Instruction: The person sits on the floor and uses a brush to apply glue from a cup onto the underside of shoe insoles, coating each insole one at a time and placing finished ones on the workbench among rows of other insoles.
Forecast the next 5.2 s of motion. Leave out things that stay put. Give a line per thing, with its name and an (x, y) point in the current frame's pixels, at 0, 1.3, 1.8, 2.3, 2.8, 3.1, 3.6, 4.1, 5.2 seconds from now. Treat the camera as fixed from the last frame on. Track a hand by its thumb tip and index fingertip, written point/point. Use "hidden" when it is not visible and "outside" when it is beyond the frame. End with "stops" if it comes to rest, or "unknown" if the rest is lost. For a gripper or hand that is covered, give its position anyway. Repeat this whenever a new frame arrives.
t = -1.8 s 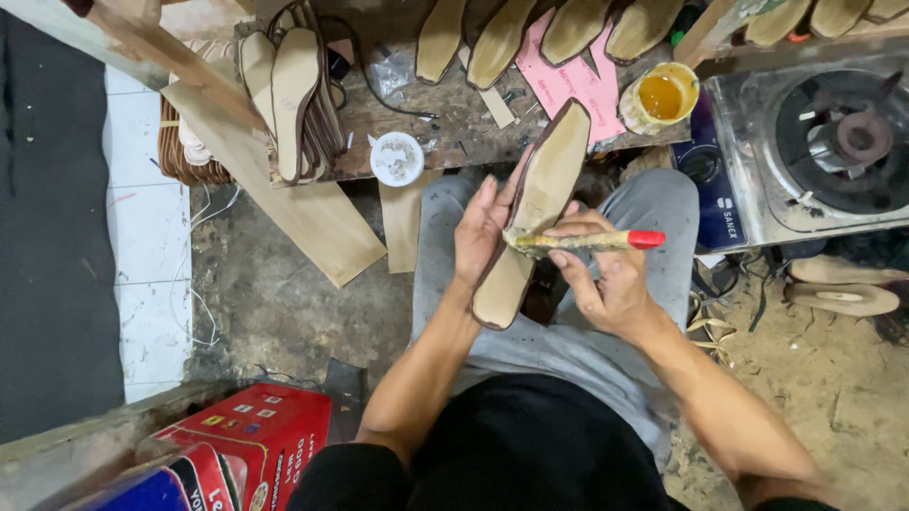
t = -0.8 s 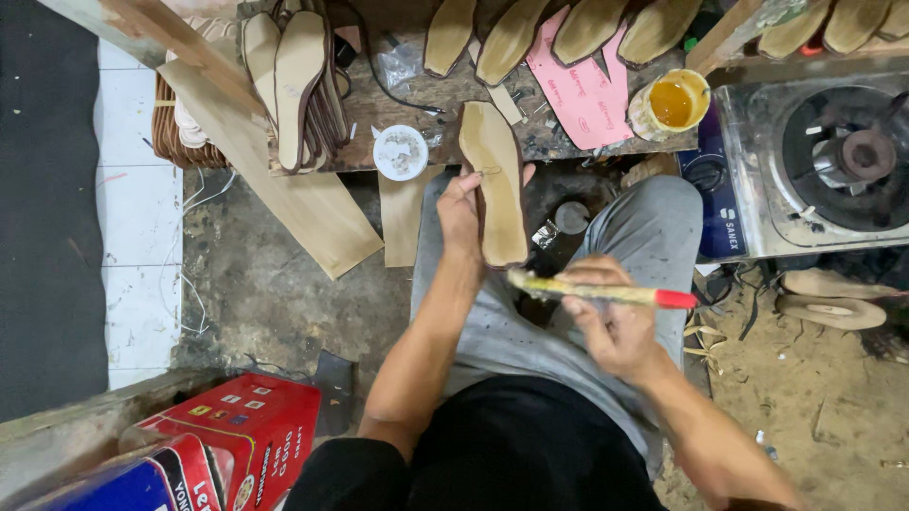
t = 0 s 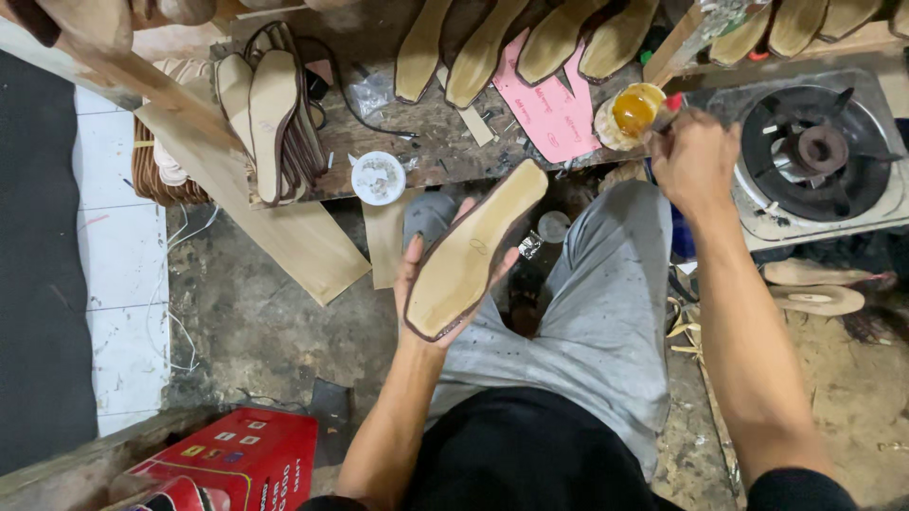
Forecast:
glue brush with red-tipped handle: (659, 118) (590, 227) (549, 311) (646, 201) (643, 231) (639, 231) (620, 223) stops
tan insole with brown edging: (476, 250) (522, 207) (471, 187) (561, 246) (380, 73) (356, 51) (363, 61) stops
tan insole with brown edging: (271, 122) (271, 122) (271, 122) (271, 122) (271, 122) (271, 122) (273, 113) (243, 110) (251, 106)
left hand: (413, 236)/(473, 202) (483, 203)/(528, 182) (435, 183)/(475, 154) (491, 250)/(525, 240) (360, 115)/(351, 79) (347, 74)/(341, 74) (286, 132)/(254, 103) (272, 130)/(229, 119) (301, 150)/(233, 119)
right hand: (662, 125)/(670, 121) (561, 237)/(561, 220) (534, 303)/(535, 286) (653, 204)/(632, 183) (637, 235)/(628, 225) (634, 229)/(623, 221) (613, 222)/(605, 218) (614, 232)/(607, 220) (609, 229)/(603, 217)

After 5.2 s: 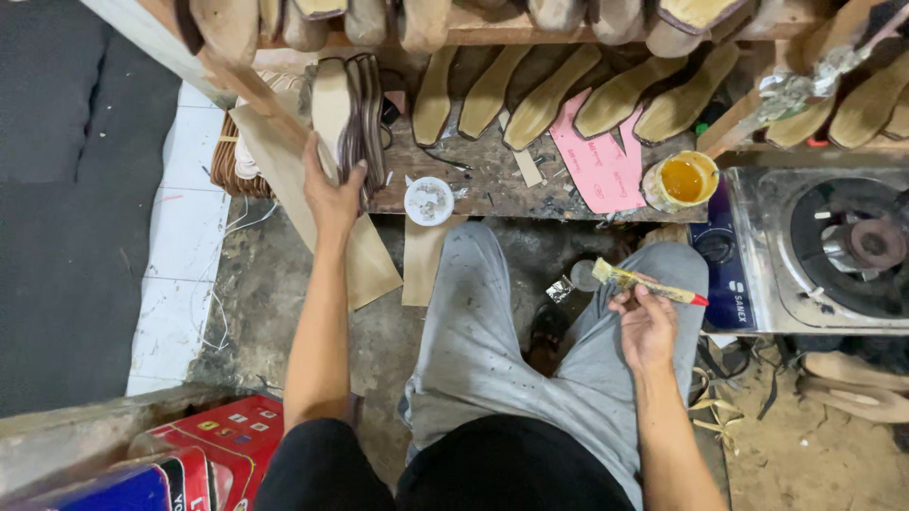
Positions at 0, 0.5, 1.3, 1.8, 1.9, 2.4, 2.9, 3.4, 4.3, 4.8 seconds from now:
glue brush with red-tipped handle: (649, 284) (647, 288) (658, 281) (691, 175) (685, 174) (704, 216) (639, 265) (557, 366) (738, 251) (709, 160)
tan insole with brown edging: (332, 119) (560, 183) (492, 247) (458, 300) (456, 304) (512, 299) (543, 297) (525, 269) (507, 235) (460, 268)
left hand: (364, 164)/(313, 128) (533, 220)/(550, 167) (482, 268)/(474, 216) (416, 276)/(477, 238) (418, 276)/(469, 240) (494, 267)/(521, 225) (523, 249)/(564, 227) (507, 236)/(521, 201) (482, 211)/(528, 209) (410, 248)/(474, 219)
right hand: (641, 284)/(636, 271) (640, 287)/(633, 273) (646, 277)/(645, 263) (677, 185)/(689, 178) (679, 186)/(690, 184) (667, 226)/(667, 222) (602, 269)/(602, 258) (536, 364)/(536, 339) (697, 248)/(696, 245) (691, 177)/(706, 185)

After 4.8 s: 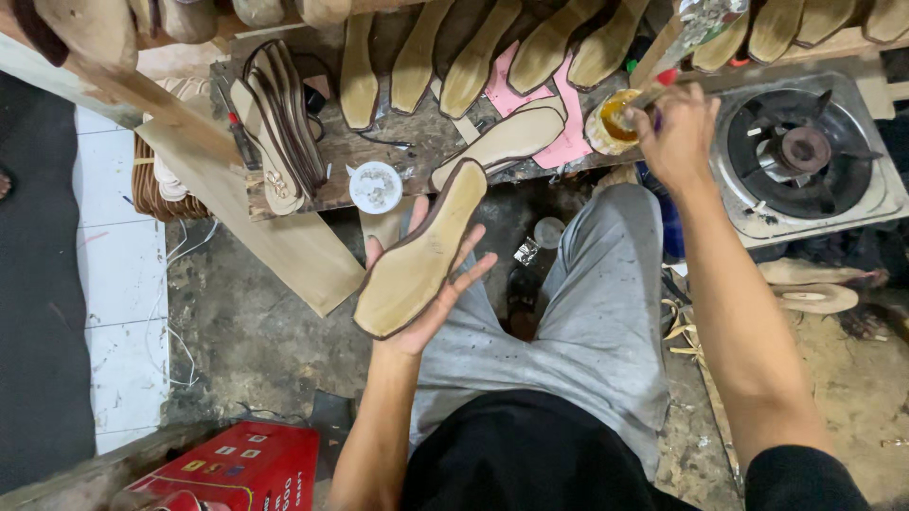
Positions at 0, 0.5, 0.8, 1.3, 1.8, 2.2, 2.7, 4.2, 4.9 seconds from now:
glue brush with red-tipped handle: (646, 97) (643, 138) (591, 190) (537, 319) (548, 299) (551, 316) (536, 302) (601, 223) (563, 228)
tan insole with brown edging: (423, 251) (500, 248) (510, 233) (482, 220) (472, 209) (463, 198) (471, 206) (506, 187) (661, 173)
left hand: (366, 241)/(427, 197) (470, 252)/(511, 194) (474, 223)/(516, 183) (462, 221)/(471, 167) (448, 213)/(457, 155) (436, 209)/(435, 147) (446, 220)/(460, 157) (436, 252)/(436, 232) (562, 226)/(571, 204)
right hand: (632, 116)/(647, 122) (607, 152)/(605, 145) (560, 204)/(555, 196) (527, 323)/(516, 304) (530, 304)/(522, 291) (536, 311)/(527, 300) (519, 312)/(519, 300) (591, 219)/(582, 211) (531, 234)/(529, 215)

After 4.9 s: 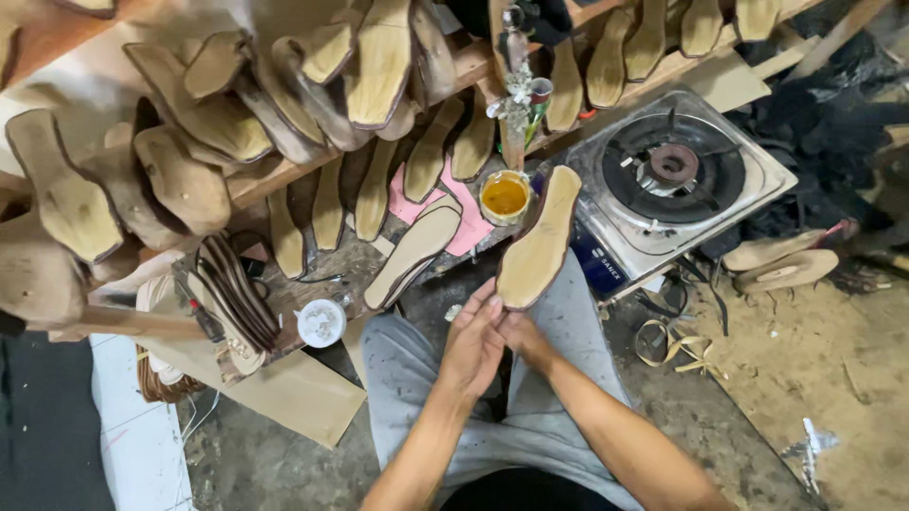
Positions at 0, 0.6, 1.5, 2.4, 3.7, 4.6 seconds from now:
glue brush with red-tipped handle: (507, 299) (481, 313) (493, 306) (503, 294) (545, 248) (499, 254)
tan insole with brown edging: (540, 238) (590, 195) (586, 202) stops
tan insole with brown edging: (412, 257) (412, 257) (412, 257) (412, 255) (451, 316) (430, 372)
left hand: (495, 302)/(499, 279) (566, 244)/(569, 230) (339, 361)/(341, 343) (431, 266)/(409, 236) (380, 324)/(434, 294) (410, 354)/(456, 311)
right hand: (481, 314)/(476, 296) (455, 308)/(454, 298) (480, 309)/(478, 311) (489, 295)/(483, 295) (492, 288)/(544, 225) (470, 310)/(505, 238)

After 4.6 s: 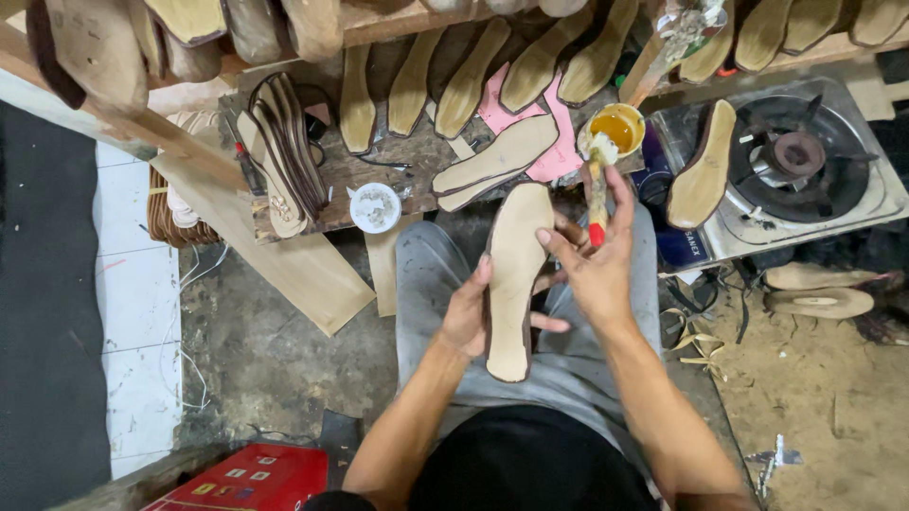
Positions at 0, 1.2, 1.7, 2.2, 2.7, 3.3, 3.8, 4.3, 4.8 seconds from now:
glue brush with red-tipped handle: (598, 187) (627, 150) (584, 211) (534, 322) (581, 278) (636, 115) (624, 156) (541, 256) (566, 265)
tan insole with brown edging: (516, 280) (476, 281) (500, 267) (473, 240) (455, 241) (437, 256) (484, 268) (488, 243) (469, 239)
left hand: (480, 259)/(531, 233) (453, 260)/(470, 217) (476, 237)/(503, 201) (456, 232)/(458, 185) (431, 231)/(451, 195) (366, 254)/(422, 212) (457, 280)/(494, 223) (436, 234)/(500, 201) (449, 242)/(479, 196)
right hand: (547, 236)/(609, 173) (608, 165)/(616, 167) (556, 223)/(553, 211) (519, 331)/(510, 309) (556, 283)/(546, 277) (628, 125)/(642, 128) (594, 173)/(592, 162) (519, 273)/(517, 259) (532, 276)/(525, 264)

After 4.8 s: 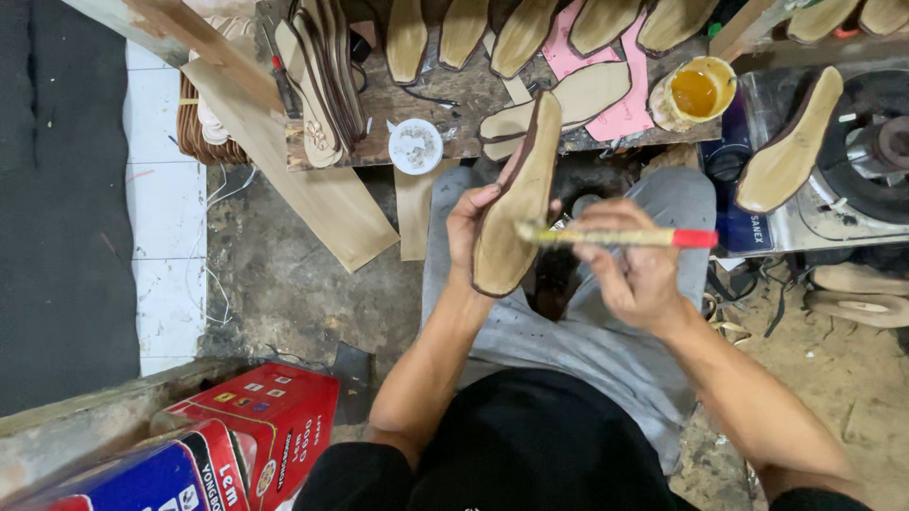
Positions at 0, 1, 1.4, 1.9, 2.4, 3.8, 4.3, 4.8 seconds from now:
glue brush with red-tipped handle: (618, 237) (676, 200) (846, 259) outside outside (772, 142) (747, 75) (717, 137)
tan insole with brown edging: (518, 196) (601, 234) (702, 222) (857, 141) (849, 129) (865, 127) stops
tan insole with brown edging: (561, 99) (561, 99) (561, 99) (561, 99) (561, 99) (508, 212) (476, 249) (544, 240)
left hand: (491, 194)/(530, 147) (506, 213)/(541, 205) (591, 262)/(608, 236) (766, 192)/(773, 154) (786, 184)/(756, 150) (504, 220)/(513, 168) (436, 225)/(478, 201) (532, 217)/(558, 162)
right hand: (578, 244)/(573, 230) (677, 211)/(655, 180) (832, 271)/(834, 253) outside (908, 396)/outside (744, 144)/(750, 136) (721, 98)/(734, 97) (682, 154)/(681, 139)

